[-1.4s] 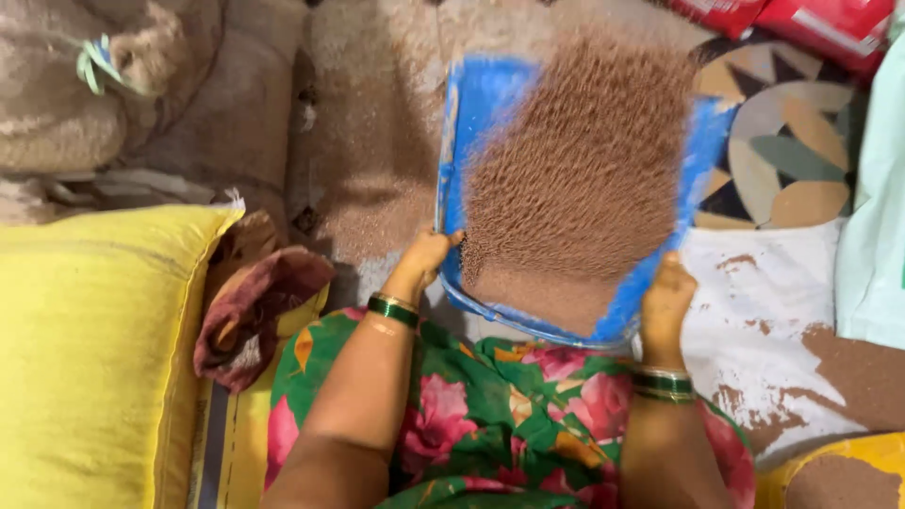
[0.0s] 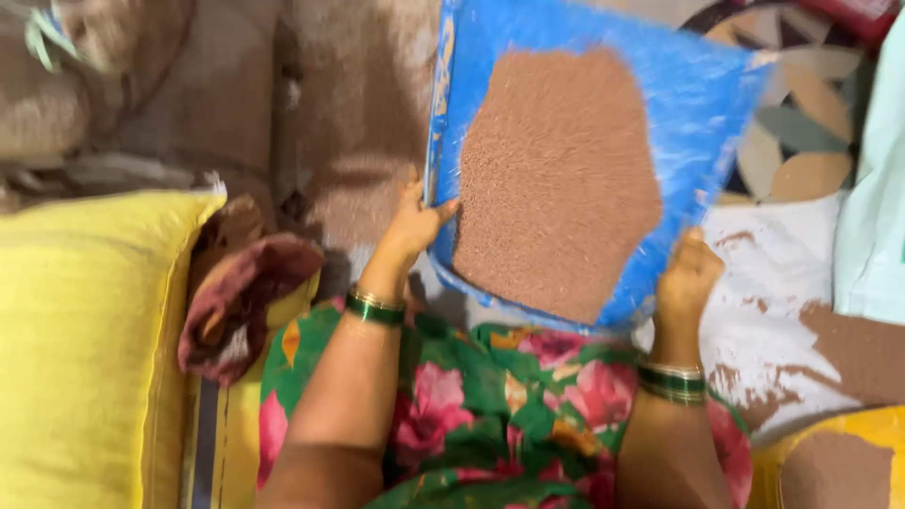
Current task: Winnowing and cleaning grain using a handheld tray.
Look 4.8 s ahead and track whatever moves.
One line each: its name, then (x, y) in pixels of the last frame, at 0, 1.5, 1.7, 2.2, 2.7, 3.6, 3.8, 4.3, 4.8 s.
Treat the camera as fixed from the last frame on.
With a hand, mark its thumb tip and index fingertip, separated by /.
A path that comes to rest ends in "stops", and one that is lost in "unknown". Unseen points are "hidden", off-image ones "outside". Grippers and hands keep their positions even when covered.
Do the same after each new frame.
blue winnowing tray with grain: (573, 167) (544, 226) (574, 171) (566, 182) (563, 195) (534, 205) (541, 188) (551, 203) (542, 213)
left hand: (452, 205)/(447, 186) (453, 240)/(452, 235) (478, 214)/(473, 184) (455, 205)/(458, 195) (457, 224)/(454, 216) (445, 229)/(445, 223) (454, 220)/(450, 207) (457, 227)/(459, 218) (453, 237)/(450, 226)
right hand: (691, 229)/(672, 261) (650, 250)/(637, 278) (676, 241)/(652, 260) (685, 241)/(665, 271) (670, 245)/(655, 276) (648, 238)/(633, 267) (642, 235)/(629, 264) (661, 246)/(651, 271) (650, 245)/(638, 275)

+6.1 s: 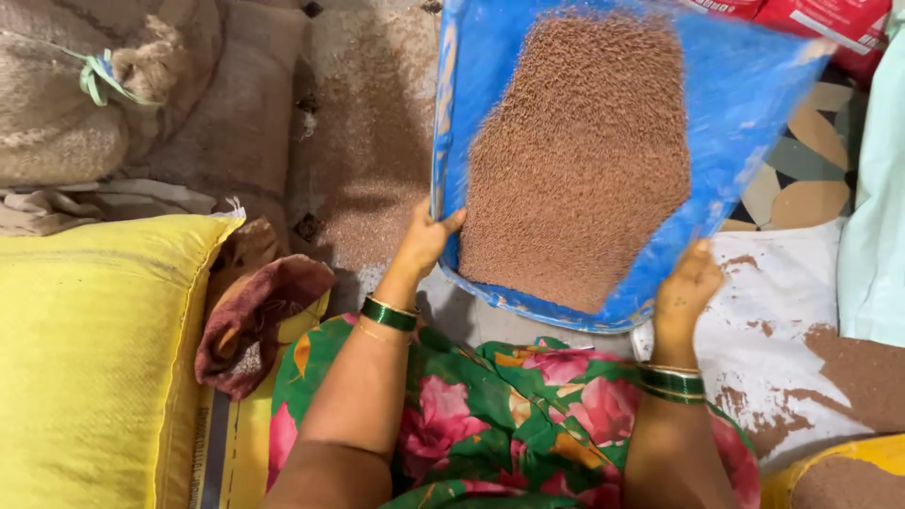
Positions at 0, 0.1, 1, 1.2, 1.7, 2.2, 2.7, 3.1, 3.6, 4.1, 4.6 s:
blue winnowing tray with grain: (597, 153) (555, 216) (604, 151) (552, 225) (555, 215) (561, 202) (574, 184) (587, 179) (585, 182) (565, 204) (550, 243)
left hand: (466, 214)/(464, 199) (460, 234)/(455, 225) (467, 214)/(466, 198) (461, 246)/(460, 232) (460, 238)/(459, 228) (465, 227)/(464, 214) (460, 226)/(461, 215) (476, 223)/(472, 197) (466, 221)/(467, 209) (464, 240)/(463, 230) (453, 251)/(455, 246)
right hand: (702, 241)/(677, 270) (667, 250)/(650, 279) (705, 246)/(677, 276) (655, 255)/(643, 284) (659, 256)/(647, 285) (673, 253)/(656, 282) (683, 254)/(666, 283) (688, 255)/(665, 278) (693, 252)/(674, 284) (670, 259)/(654, 288) (663, 278)/(652, 309)

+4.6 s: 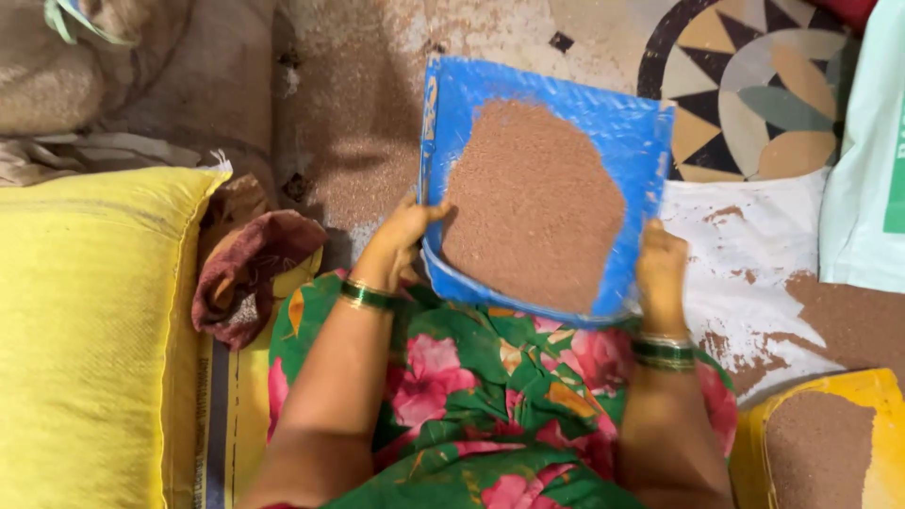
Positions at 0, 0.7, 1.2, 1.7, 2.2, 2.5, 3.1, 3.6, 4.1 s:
blue winnowing tray with grain: (543, 192) (552, 281) (563, 296) (560, 292) (563, 293) (565, 282) (556, 265) (561, 268) (562, 273)
left hand: (447, 203)/(448, 199) (465, 229)/(465, 216) (476, 231)/(473, 234) (479, 232)/(471, 222) (480, 229)/(479, 232) (481, 226)/(479, 205) (472, 217)/(475, 205) (476, 217)/(474, 200) (483, 218)/(469, 197)
right hand: (654, 224)/(643, 255) (673, 301)/(682, 295) (546, 348)/(544, 337) (563, 277)/(552, 269) (576, 236)/(584, 220) (562, 399)/(534, 384) (633, 329)/(625, 334) (543, 254)/(523, 252) (560, 146)/(571, 135)

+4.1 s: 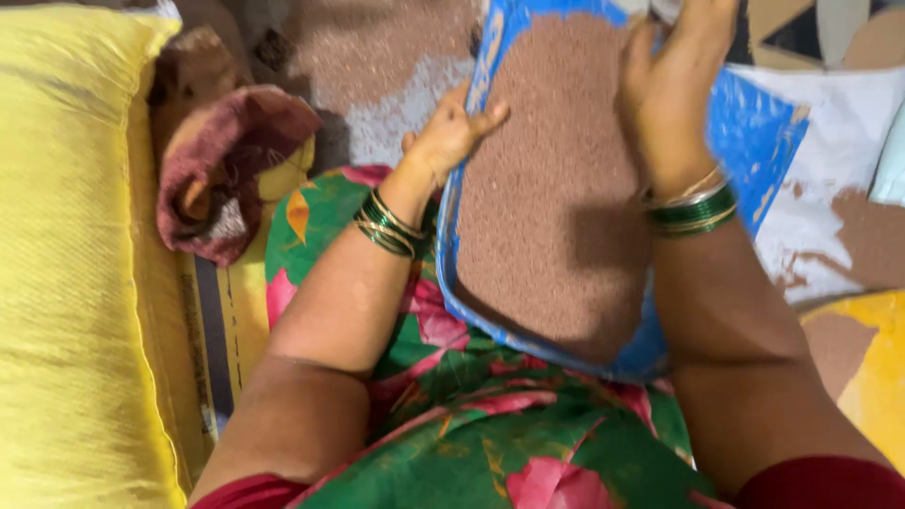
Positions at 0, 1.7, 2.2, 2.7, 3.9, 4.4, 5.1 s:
blue winnowing tray with grain: (601, 184) hidden hidden (624, 186) (609, 175) (614, 168) (613, 152)
right hand: outside (567, 225)/(554, 216) (541, 261)/(539, 248) (617, 110)/(624, 98) (644, 340)/(604, 322) (506, 249)/(492, 197) (532, 282)/(506, 234)

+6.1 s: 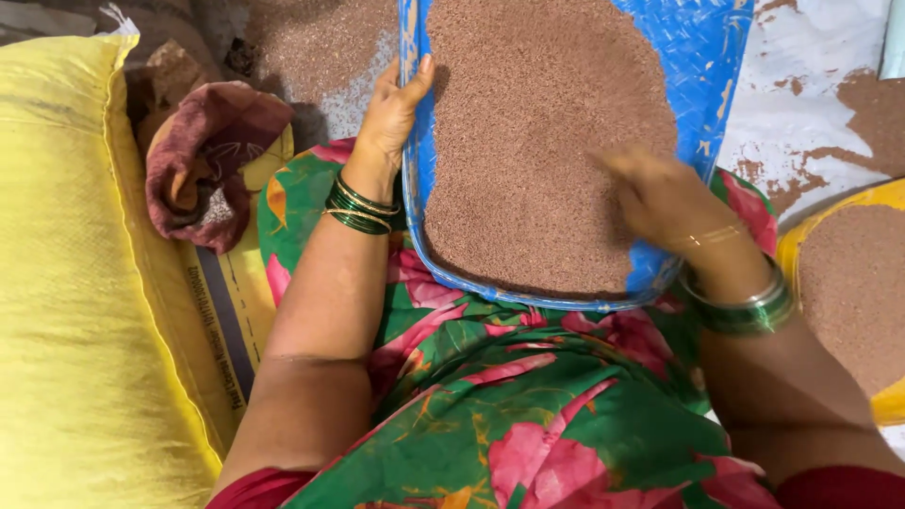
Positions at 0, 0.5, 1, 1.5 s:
blue winnowing tray with grain: (566, 124) (567, 127) (576, 135) (579, 138)
left hand: (431, 63)/(434, 58) (428, 64)/(431, 56) (438, 62)/(440, 50) (407, 43)/(438, 69)
right hand: (619, 198)/(590, 167) (582, 181)/(541, 156) (497, 167)/(485, 156) (512, 102)/(490, 80)

